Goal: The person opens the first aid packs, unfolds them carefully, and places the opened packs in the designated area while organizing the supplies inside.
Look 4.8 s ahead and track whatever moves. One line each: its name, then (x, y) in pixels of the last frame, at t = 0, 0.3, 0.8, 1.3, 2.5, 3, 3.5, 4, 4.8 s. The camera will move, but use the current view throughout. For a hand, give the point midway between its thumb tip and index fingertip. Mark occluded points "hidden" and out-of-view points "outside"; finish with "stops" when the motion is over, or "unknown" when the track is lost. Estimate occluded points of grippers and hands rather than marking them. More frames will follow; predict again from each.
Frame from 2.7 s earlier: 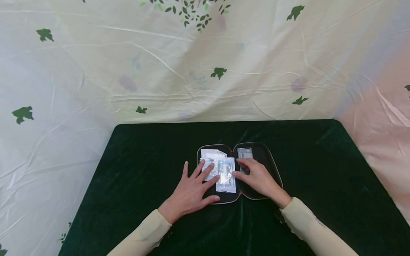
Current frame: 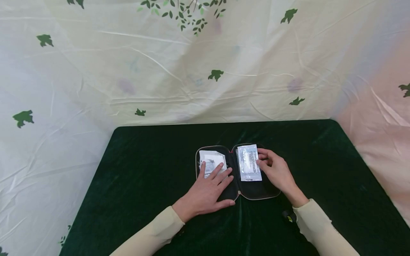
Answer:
long white sealed packet: (249, 163) (258, 161) (266, 159) (266, 162) (261, 160) (259, 160) (258, 160) (257, 160) (247, 163)
right hand: (258, 155) (267, 153) (275, 152) (273, 153) (267, 152) (266, 151) (263, 151) (261, 151) (257, 154)

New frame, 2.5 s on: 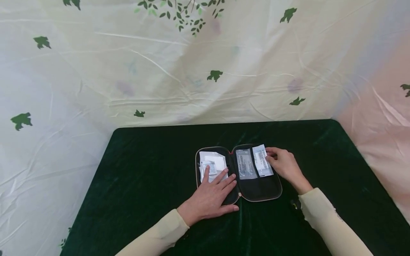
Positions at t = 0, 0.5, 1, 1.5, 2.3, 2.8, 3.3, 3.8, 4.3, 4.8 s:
long white sealed packet: (261, 161) (259, 161) (258, 160) (257, 162) (247, 164) (243, 163) stops
right hand: (267, 153) (266, 152) (263, 152) (261, 152) (257, 155) (256, 155) (257, 155) (254, 154) (234, 159) (221, 162)

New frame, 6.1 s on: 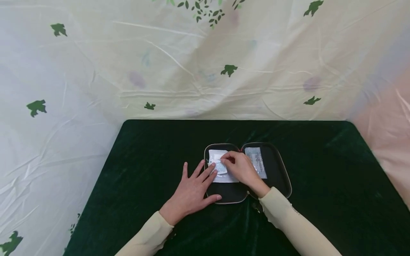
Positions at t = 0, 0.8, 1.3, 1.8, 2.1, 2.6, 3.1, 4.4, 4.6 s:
small square wipe packet: (218, 166) (225, 167) (238, 168) (264, 170) (275, 175) (281, 179) (281, 183) (271, 188) (269, 187)
right hand: (222, 160) (230, 159) (243, 160) (268, 161) (280, 166) (285, 171) (283, 175) (275, 179) (274, 180)

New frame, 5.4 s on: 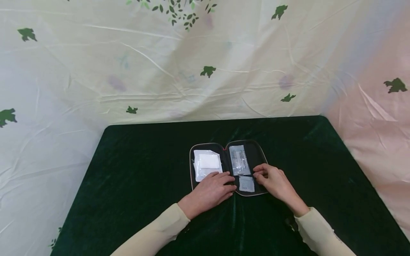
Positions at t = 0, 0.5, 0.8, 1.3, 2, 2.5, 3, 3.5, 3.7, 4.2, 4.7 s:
large white gauze pad packet: (208, 165) (208, 165) (208, 165) (208, 165) (208, 165) (208, 165) (208, 165) (210, 166) (212, 168) (215, 166) (230, 163)
left hand: (236, 192) (235, 192) (235, 192) (233, 193) (203, 179) (202, 177) unknown
right hand: (255, 173) (256, 170) (254, 165) (252, 161) (241, 160) (222, 159) (213, 156) (214, 154) (214, 154) (219, 153) (236, 151)

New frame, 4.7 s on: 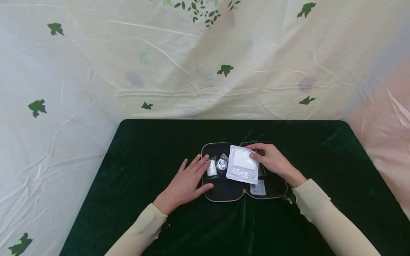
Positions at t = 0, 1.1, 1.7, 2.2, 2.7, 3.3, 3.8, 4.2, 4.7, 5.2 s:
large white gauze pad packet: (243, 164) (262, 170) stops
right hand: (249, 152) (263, 155) (256, 155) (233, 169) (226, 178) stops

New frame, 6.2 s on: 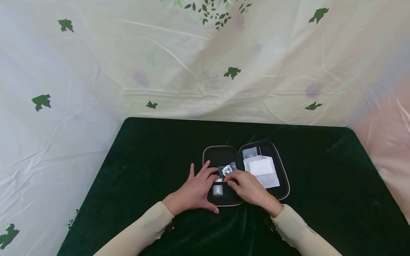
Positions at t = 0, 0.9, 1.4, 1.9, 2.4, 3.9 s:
tape roll in clear wrapper: (227, 170) (227, 170) (227, 170) (229, 171) (233, 172) (233, 177)
left hand: (220, 194) (220, 194) (220, 194) (228, 181) (236, 178) (231, 190)
right hand: (227, 183) (227, 183) (230, 180) (237, 170) (241, 169) (238, 179)

